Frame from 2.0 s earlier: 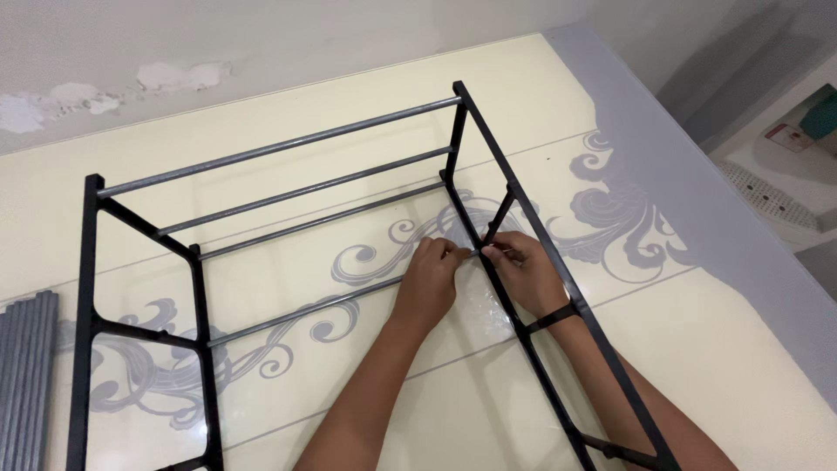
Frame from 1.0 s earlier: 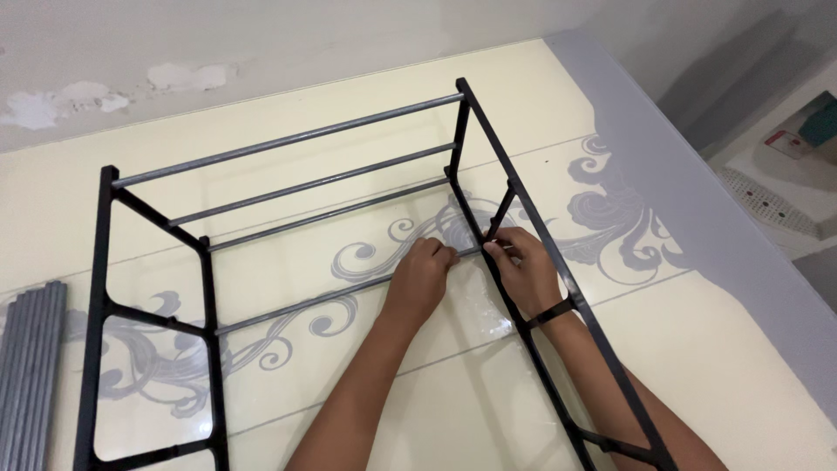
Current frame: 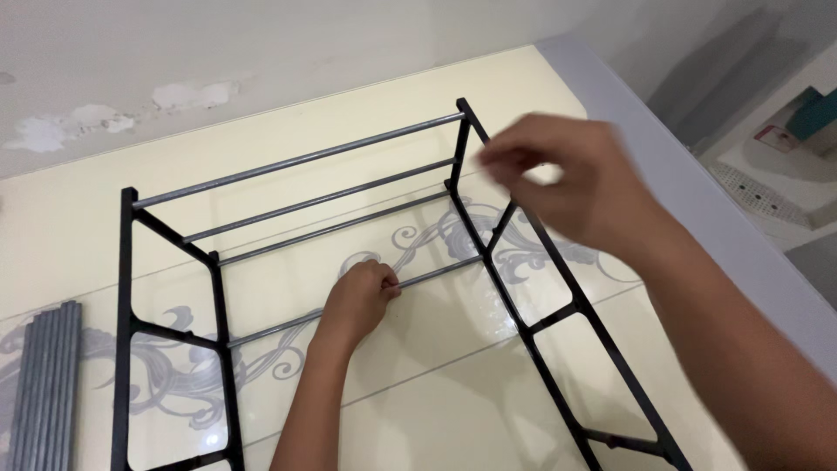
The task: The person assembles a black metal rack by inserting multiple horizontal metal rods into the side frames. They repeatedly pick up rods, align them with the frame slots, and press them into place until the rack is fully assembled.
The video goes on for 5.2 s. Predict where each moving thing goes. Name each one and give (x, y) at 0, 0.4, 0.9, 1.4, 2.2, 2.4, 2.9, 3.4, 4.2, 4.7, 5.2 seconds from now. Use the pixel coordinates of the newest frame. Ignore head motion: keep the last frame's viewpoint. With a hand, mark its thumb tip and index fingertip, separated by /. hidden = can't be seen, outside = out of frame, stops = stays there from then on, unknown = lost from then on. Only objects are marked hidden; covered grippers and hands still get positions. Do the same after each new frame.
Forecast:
left hand: (395, 289)/(392, 289) (389, 284)/(392, 285) (395, 287)/(391, 284) (395, 286)/(393, 280) (401, 281)/(398, 273) (400, 280)/(397, 273) (399, 280)/(399, 272) (399, 281)/(398, 274) outside (54, 353)/(46, 348) (104, 457)/(62, 445)
right hand: (491, 174)/(482, 162) (435, 262)/(430, 265) (435, 287)/(412, 287) (500, 214)/(494, 203) (536, 245)/(531, 219) (534, 249)/(529, 221) (534, 252)/(530, 230) (534, 250)/(530, 226) (532, 252)/(536, 225) (554, 310)/(550, 286) (369, 423)/(359, 394)

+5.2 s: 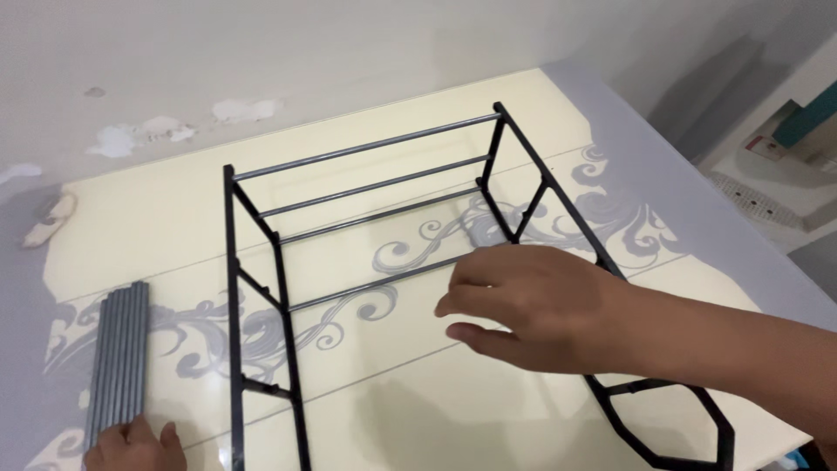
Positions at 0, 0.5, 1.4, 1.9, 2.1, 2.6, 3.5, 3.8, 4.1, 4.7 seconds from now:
gray metal rod: hidden (184, 371) (310, 277) (270, 289) (320, 254) (396, 235) (394, 248) stops
left hand: (165, 437)/(128, 423) (186, 419)/(170, 417) (328, 283)/(355, 243) (306, 308)/(315, 286) (154, 344)/(156, 331) (233, 294)/(225, 284) (274, 312)/(264, 295) (280, 309)/(271, 294) (283, 306)/(281, 306) (280, 306)/(278, 293)
right hand: (459, 335)/(449, 315) (417, 356)/(406, 337) (414, 256)/(406, 226) (349, 257)/(334, 263) (365, 250)/(350, 250) (381, 247)/(374, 238) (367, 268)/(366, 263) (367, 270)/(362, 263) stops

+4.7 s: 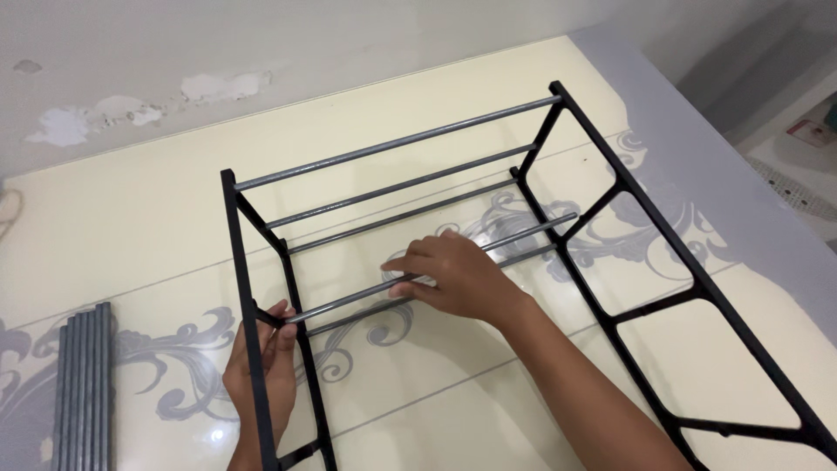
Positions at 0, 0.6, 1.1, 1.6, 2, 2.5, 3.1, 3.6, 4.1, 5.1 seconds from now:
gray metal rod: (433, 268) (440, 287) (440, 287) (423, 268) (425, 271) (427, 267) (428, 268) (428, 269) (421, 266) (437, 276)
black metal rack: (447, 288) (455, 306) (455, 306) (447, 284) (451, 287) (455, 284) (457, 285) (460, 288) (450, 287) (452, 301)
left hand: (290, 326)/(285, 308) (190, 333)/(184, 318) (430, 258)/(439, 232) (494, 248)/(507, 241) (484, 253)/(504, 247) (486, 256)/(500, 251) (484, 253)/(497, 252) (496, 250)/(509, 246) (492, 251)/(506, 245) (176, 404)/(126, 378)
right hand: (395, 295)/(389, 271) outside/(714, 429) (668, 235)/(657, 213) (561, 231)/(556, 215) (566, 233)/(561, 214) (565, 230)/(563, 215) (568, 230)/(565, 213) (570, 231)/(564, 216) (564, 237)/(558, 219) outside

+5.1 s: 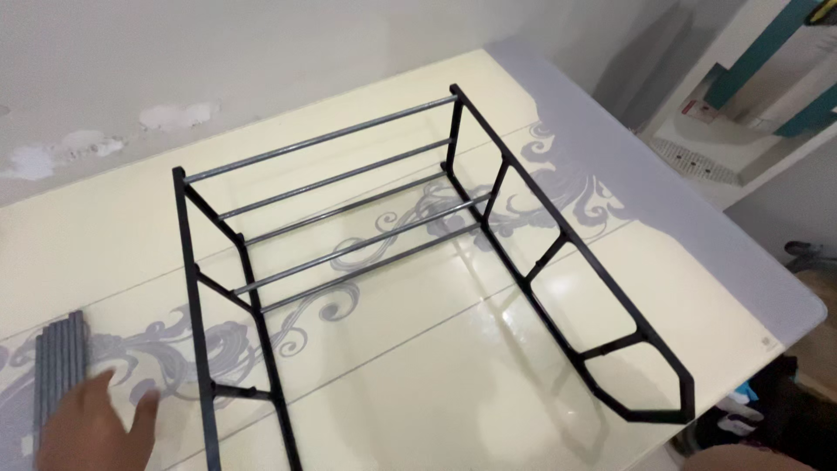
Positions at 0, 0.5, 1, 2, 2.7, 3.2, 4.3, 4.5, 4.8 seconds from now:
gray metal rod: hidden (94, 416) (144, 362) (242, 253) (318, 241) (328, 237) (343, 245) (337, 226) (335, 224)
left hand: (150, 397)/(103, 378) outside (149, 421)/(120, 415) (242, 293)/(237, 274) (329, 244)/(326, 235) (353, 236)/(347, 226) (361, 244)/(357, 236) (356, 222)/(352, 219) (350, 217)/(346, 228)

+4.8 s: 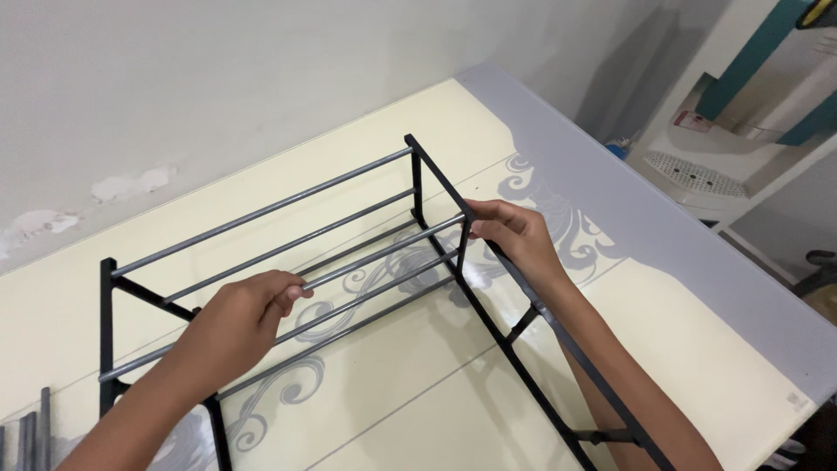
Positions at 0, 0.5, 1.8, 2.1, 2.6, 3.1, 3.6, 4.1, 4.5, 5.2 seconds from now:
gray metal rod: (290, 293) (291, 290) (254, 321) (269, 304) (269, 302) (275, 300) (281, 295) (288, 293) stops
black metal rack: (332, 336) (334, 336) (250, 409) (253, 392) (265, 378) (286, 365) (306, 351) (319, 343) (331, 336) (348, 329)
left hand: (301, 289)/(302, 297) (313, 290)/(311, 281) (132, 403)/(93, 355) (120, 406)/(99, 356) (114, 410)/(95, 355) (111, 412)/(97, 360) (110, 410)/(100, 361) (114, 409)/(102, 358) (119, 406)/(110, 357) outside
right hand: (478, 225)/(465, 206) (477, 222)/(466, 205) (106, 417)/(82, 400) (118, 393)/(88, 384) (123, 381)/(84, 383) (116, 380)/(102, 371) (121, 377)/(107, 372) (128, 378)/(118, 365) (123, 376)/(117, 367) (80, 466)/(35, 447)

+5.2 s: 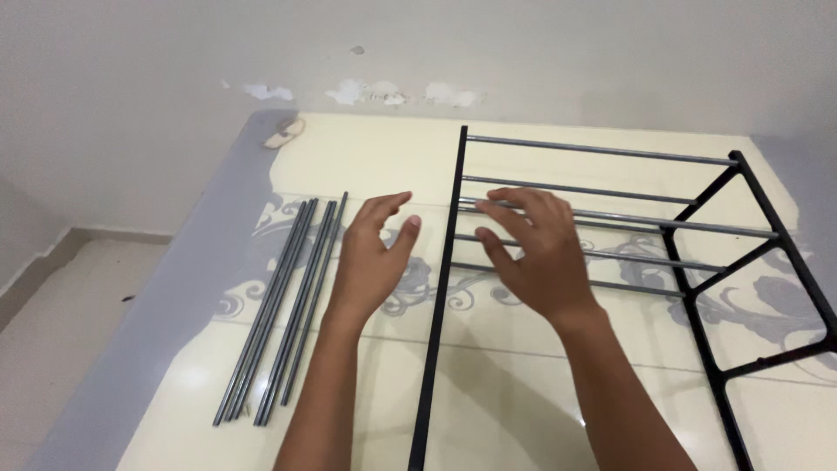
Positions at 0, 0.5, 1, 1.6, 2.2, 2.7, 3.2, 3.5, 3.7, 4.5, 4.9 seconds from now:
gray metal rod: (318, 290) (321, 290) (350, 292) (358, 251) (778, 369) (646, 325) (572, 324) (559, 329) (576, 336) (600, 340) (598, 343)
left hand: (414, 223)/(408, 200) (359, 313)/(335, 295) (342, 314)/(343, 307) (354, 292)/(350, 267) (517, 347)/(540, 320) (422, 311)/(427, 296) (448, 338)/(450, 326) (447, 332)/(445, 324) (446, 333)/(445, 322) stops
right hand: (478, 234)/(479, 206) (461, 275)/(459, 252) (452, 293)/(442, 269) (459, 303)/(455, 274) (760, 355)/(711, 292) (603, 340)/(587, 319) (563, 330)/(548, 315) (554, 332)/(538, 319) (569, 340)/(549, 317) (552, 338)/(550, 331) (553, 342)/(550, 334)

